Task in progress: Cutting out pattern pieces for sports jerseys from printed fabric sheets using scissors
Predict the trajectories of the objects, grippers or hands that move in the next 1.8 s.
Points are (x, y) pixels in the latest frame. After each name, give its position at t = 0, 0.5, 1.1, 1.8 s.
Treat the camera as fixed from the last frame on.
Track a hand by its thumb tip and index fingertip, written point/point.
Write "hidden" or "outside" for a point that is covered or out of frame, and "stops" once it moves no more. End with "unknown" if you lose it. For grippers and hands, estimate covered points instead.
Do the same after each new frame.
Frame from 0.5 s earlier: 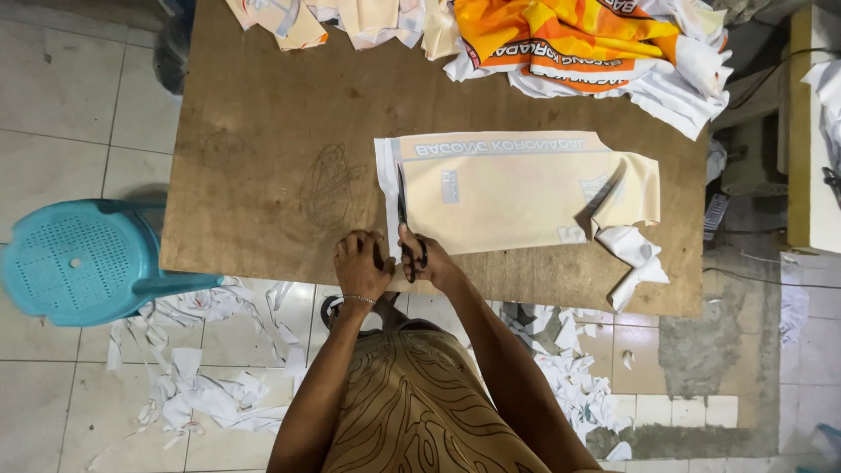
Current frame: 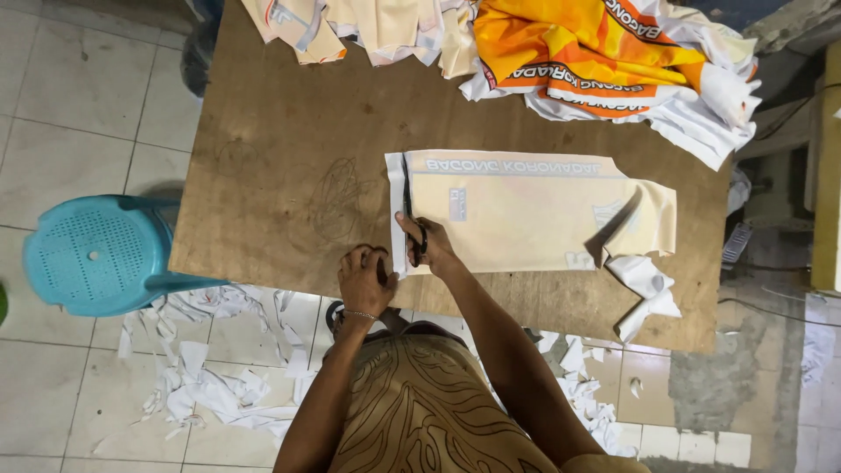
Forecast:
black scissors: (410, 214) (406, 208) (429, 195) (590, 289)
cream printed jersey panel: (532, 210) (532, 210) (532, 210) (469, 205)
white fabric edge strip: (396, 214) (394, 213) (367, 224) (298, 214)
left hand: (396, 276)/(382, 258) (394, 276)/(381, 258) (357, 277)/(351, 261) (339, 169)/(325, 168)
right hand: (396, 211)/(404, 232) (406, 196)/(402, 224) (418, 226)/(437, 213) (597, 308)/(590, 294)

